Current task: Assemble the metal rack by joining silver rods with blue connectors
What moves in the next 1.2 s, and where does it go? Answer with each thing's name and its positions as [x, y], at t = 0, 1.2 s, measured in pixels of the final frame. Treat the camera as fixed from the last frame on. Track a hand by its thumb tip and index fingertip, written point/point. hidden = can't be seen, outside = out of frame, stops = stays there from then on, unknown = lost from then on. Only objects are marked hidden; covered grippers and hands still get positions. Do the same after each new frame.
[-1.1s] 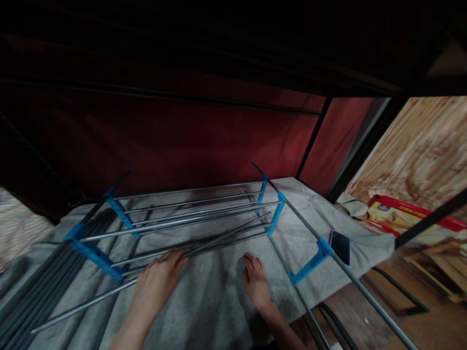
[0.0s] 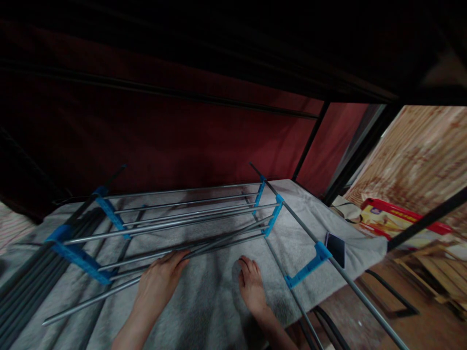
silver metal rod: [179, 260] [188, 245]
left hand: [184, 260]/[188, 253] [185, 252]/[195, 244]
right hand: [245, 275]/[237, 263] [233, 247]/[228, 234]

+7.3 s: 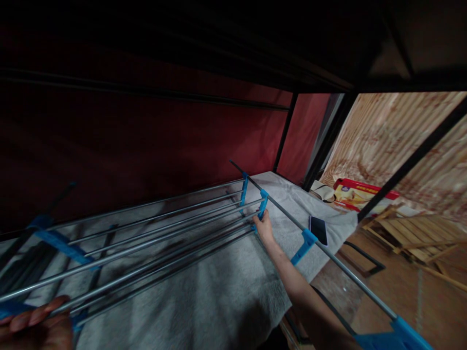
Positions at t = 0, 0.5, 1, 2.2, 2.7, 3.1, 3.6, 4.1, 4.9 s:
silver metal rod: [179, 258] [178, 256] [177, 261] [179, 257] [179, 257] [180, 257] [182, 254] [188, 254] [188, 253]
right hand: [255, 216]/[258, 213] [254, 219]/[260, 216] [240, 248]/[242, 233] [78, 303]/[43, 308] [28, 320]/[31, 311] [27, 319]/[28, 311] [32, 313]/[40, 308] [49, 314]/[38, 310] [41, 320]/[40, 314]

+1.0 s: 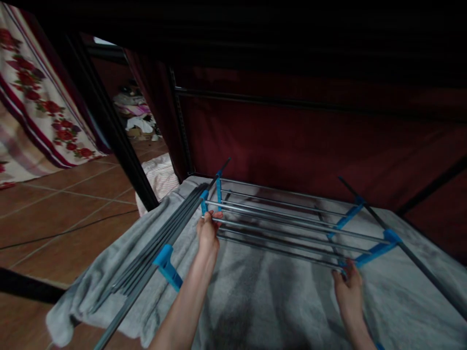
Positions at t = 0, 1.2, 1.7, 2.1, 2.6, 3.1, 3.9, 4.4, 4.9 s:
left hand: [209, 211]/[212, 213] [196, 204]/[201, 208] unknown
right hand: [327, 268]/[333, 256] [223, 222]/[212, 213] [210, 215]/[208, 212] [209, 214]/[207, 211] [210, 213]/[210, 213] [212, 218]/[208, 213] [210, 218]/[208, 215] [214, 219]/[215, 219] [213, 219]/[215, 219]

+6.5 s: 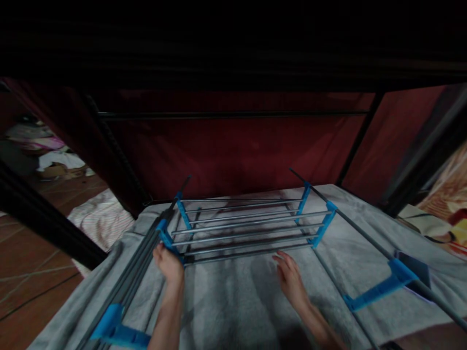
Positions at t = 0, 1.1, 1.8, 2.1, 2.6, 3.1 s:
right hand: [282, 269]/[272, 260] [286, 264]/[273, 251] [240, 228]/[239, 226] stops

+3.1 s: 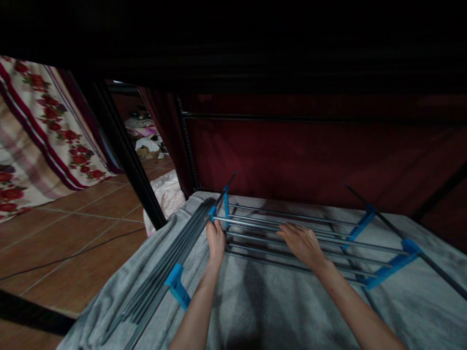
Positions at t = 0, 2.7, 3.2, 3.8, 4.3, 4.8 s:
right hand: [279, 233]/[280, 234] [329, 203]/[319, 202] [423, 226]/[413, 235] [402, 234]/[395, 240] stops

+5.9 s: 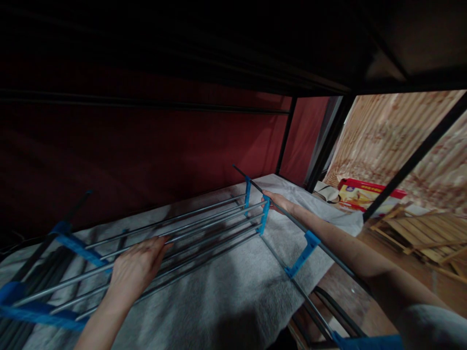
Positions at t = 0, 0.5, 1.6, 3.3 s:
metal rack with blue connectors: [193, 236] [194, 237] [187, 245] [188, 244]
left hand: [169, 246]/[167, 241] [168, 246]/[167, 242] [35, 310]/outside [16, 311]/[30, 309]

